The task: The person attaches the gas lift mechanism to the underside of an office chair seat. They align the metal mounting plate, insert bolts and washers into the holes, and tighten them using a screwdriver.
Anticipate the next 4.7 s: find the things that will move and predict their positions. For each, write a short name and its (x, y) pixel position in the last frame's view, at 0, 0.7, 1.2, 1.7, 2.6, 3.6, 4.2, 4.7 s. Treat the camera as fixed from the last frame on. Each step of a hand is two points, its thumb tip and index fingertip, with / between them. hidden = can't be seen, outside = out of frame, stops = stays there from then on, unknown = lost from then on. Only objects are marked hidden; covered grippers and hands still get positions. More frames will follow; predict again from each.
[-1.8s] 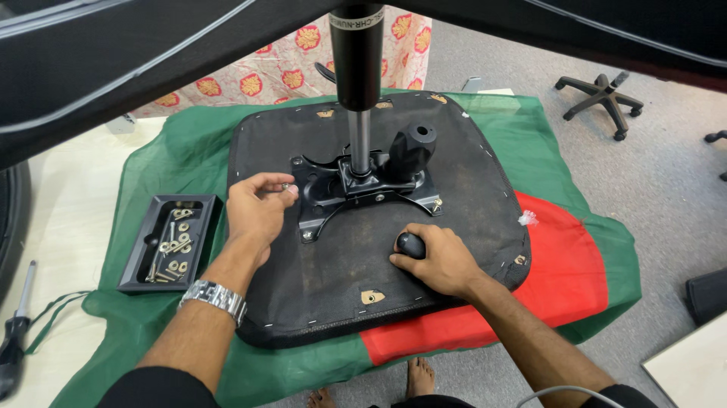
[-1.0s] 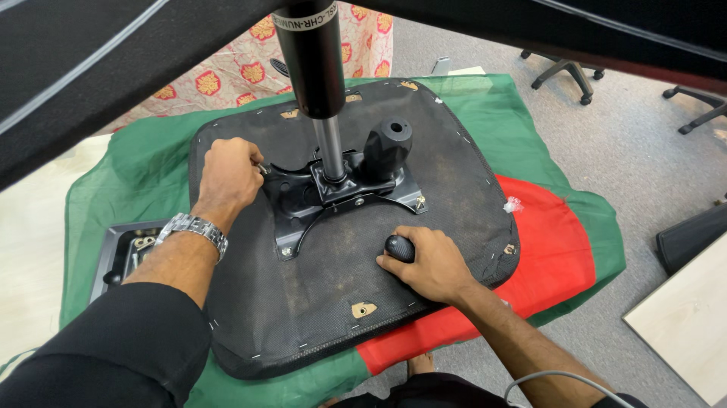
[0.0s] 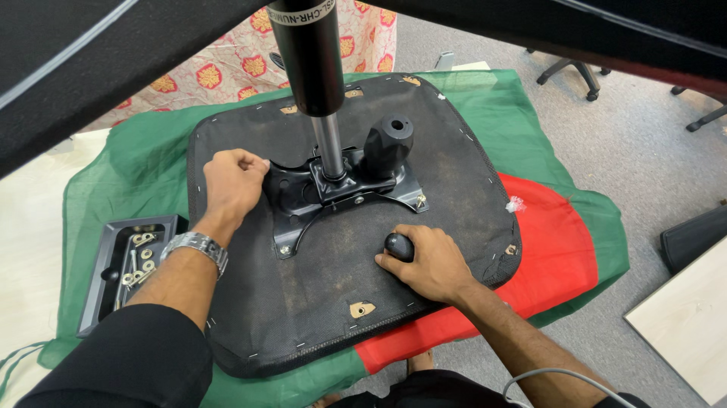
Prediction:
black-handled screwdriver: (399, 247) (399, 247) (399, 248) (399, 247) (422, 252) (461, 169) (445, 159) (446, 164)
short bolt with washer: (267, 163) (265, 166) (261, 166) (266, 165) (352, 228) hidden hidden hidden
left hand: (265, 162)/(261, 166) (267, 167)/(259, 162) (269, 171)/(267, 153) (265, 169)/(255, 171) (361, 233)/(339, 231) (279, 237)/(261, 267) (280, 246)/(265, 270) (285, 248)/(269, 271)
right hand: (379, 260)/(394, 254) (379, 260)/(396, 253) (379, 261)/(395, 257) (379, 261)/(396, 257) (356, 221)/(358, 229) (429, 129)/(427, 133) (408, 121)/(414, 124) (418, 129)/(416, 129)

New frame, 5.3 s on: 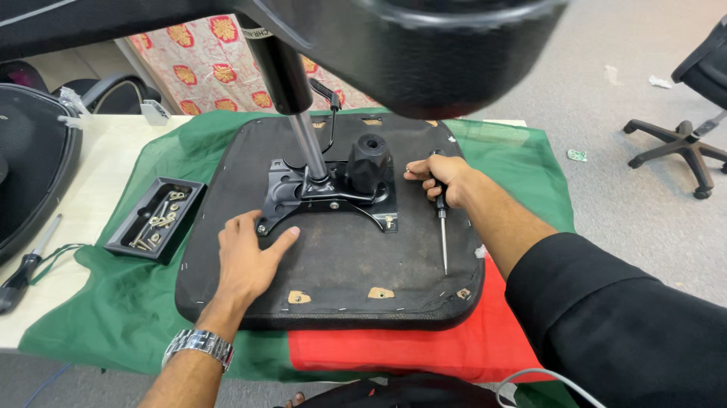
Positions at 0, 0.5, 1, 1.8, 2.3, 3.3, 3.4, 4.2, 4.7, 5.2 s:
black-handled screwdriver: (441, 204) (435, 197) (431, 186) (437, 187) (430, 185) (442, 183) (442, 182) (455, 204) (436, 215) (415, 227)
short bolt with washer: (408, 172) (399, 166) (394, 159) (396, 157) (396, 157) (396, 157) (398, 157) (399, 164) hidden hidden
left hand: (293, 235)/(255, 218) (319, 250)/(268, 221) (319, 249)/(267, 220) (319, 235)/(277, 212) (407, 171)/(366, 134) (400, 175)/(374, 137) (400, 174)/(374, 139) (364, 195)/(349, 160) (294, 253)/(284, 238) (241, 270)/(202, 234)
right hand: (412, 166)/(412, 169) (405, 160)/(401, 162) (399, 153)/(396, 157) (404, 156)/(409, 159) (386, 155)/(395, 148) (399, 154)/(403, 156) (402, 151)/(402, 154) (422, 167)/(426, 164) (404, 244)/(412, 210) (390, 237)/(415, 224)

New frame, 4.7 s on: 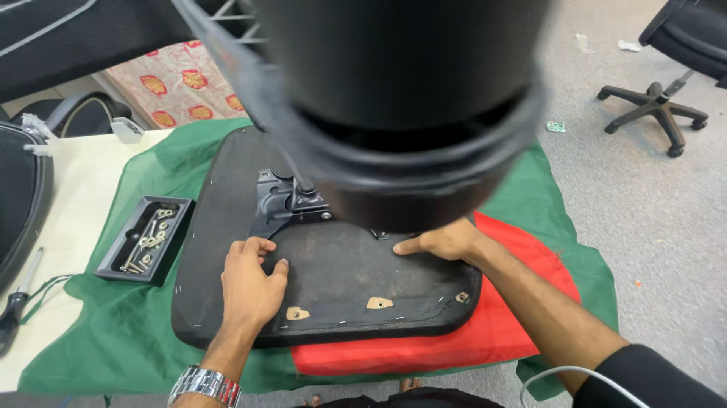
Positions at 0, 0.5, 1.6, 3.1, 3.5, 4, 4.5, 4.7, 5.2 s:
black-handled screwdriver: (424, 212) (404, 227) (356, 286) stops
small metal bolt: hidden hidden hidden hidden (122, 243) (96, 248) (126, 238) (139, 240) hidden
left hand: (283, 264)/(271, 249) (230, 286)/(184, 252) (177, 296)/(175, 288) (152, 244)/(153, 240) (122, 249)/(121, 239) (98, 253)/(87, 242) (123, 234)/(118, 227) (140, 246)/(141, 235) (139, 249)/(147, 240)
right hand: (394, 245)/(400, 210) (379, 238)/(403, 223) (309, 246)/(328, 253) stops

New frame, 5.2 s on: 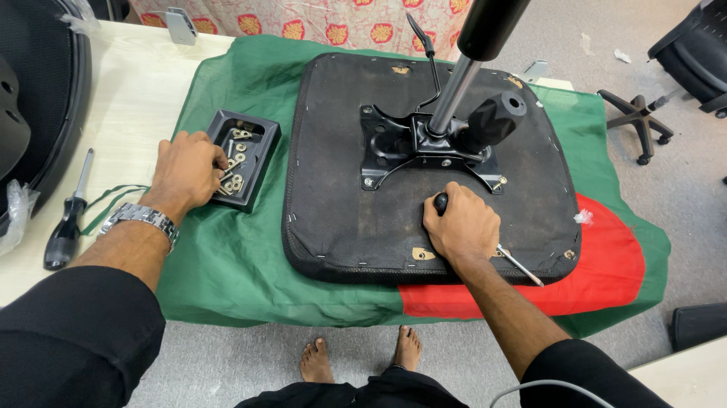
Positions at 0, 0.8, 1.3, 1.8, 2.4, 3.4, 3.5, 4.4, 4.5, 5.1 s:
long thin bolt: hidden (223, 143) (198, 153) hidden hidden hidden hidden hidden hidden hidden
left hand: (218, 176)/(224, 169) (219, 146)/(208, 133) (213, 156)/(215, 147) (230, 185)/(223, 177) (252, 142)/(242, 136) (363, 113)/(362, 104) (365, 110)/(363, 102) (367, 108)/(362, 100) (366, 110)/(359, 104) (368, 117)/(361, 106)

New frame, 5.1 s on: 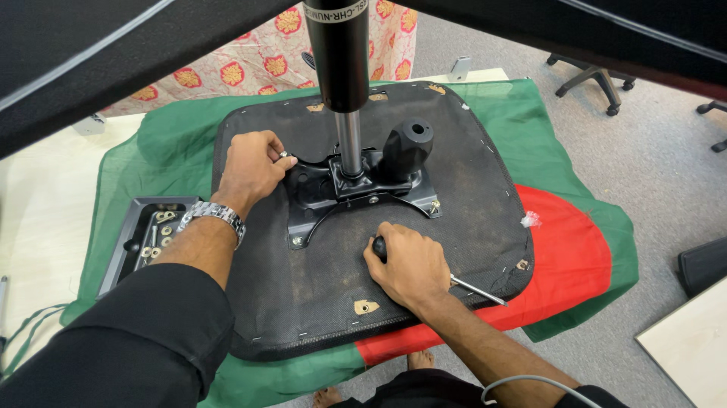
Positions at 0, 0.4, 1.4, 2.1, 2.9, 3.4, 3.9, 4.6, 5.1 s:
black-handled screwdriver: (438, 273) (439, 273) (442, 273) (379, 231) (309, 221) (316, 226) (315, 240) (299, 202) (301, 204)
left hand: (290, 163)/(280, 154) (282, 160)/(285, 143) (286, 186)/(275, 158) (296, 278)/(280, 240) (297, 281)/(280, 239) (297, 280)/(281, 238) stops
right hand: (369, 243)/(386, 248) (368, 243)/(386, 246) (368, 248)/(386, 249) (356, 225)/(366, 222) (296, 227)/(316, 193) (300, 231)/(326, 194) (292, 241)/(322, 228) (296, 225)/(295, 201) (268, 219)/(286, 216)

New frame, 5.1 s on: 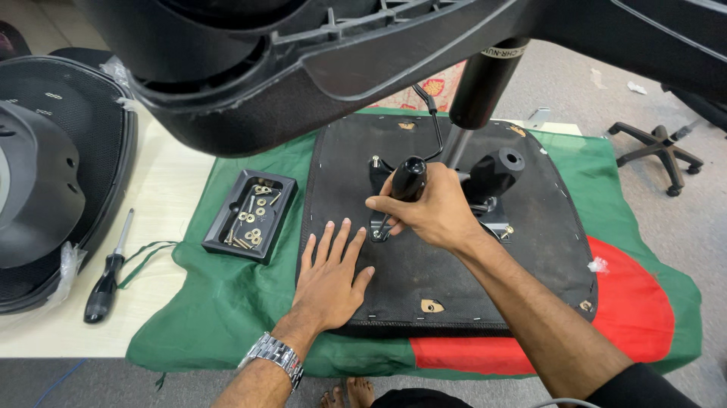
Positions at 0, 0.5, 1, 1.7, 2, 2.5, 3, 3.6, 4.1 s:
black-handled screwdriver: (400, 195) (387, 188) (391, 191) (374, 181) (380, 180) (386, 181) (382, 177) (393, 181) (390, 179)
left hand: (368, 268)/(359, 228) (368, 269)/(358, 229) (367, 269)/(357, 231) (393, 159)/(365, 152) (383, 166)/(387, 145) (394, 155)/(395, 145) (397, 166)/(398, 139) (408, 160)/(408, 142) (403, 165)/(401, 127)
right hand: (371, 202)/(383, 203) (371, 211)/(385, 191) (361, 217)/(398, 210) (354, 203)/(388, 199) (366, 211)/(364, 201) (374, 203)/(383, 198) (375, 207)/(384, 192) (377, 219)/(390, 200) (371, 200)/(377, 191)

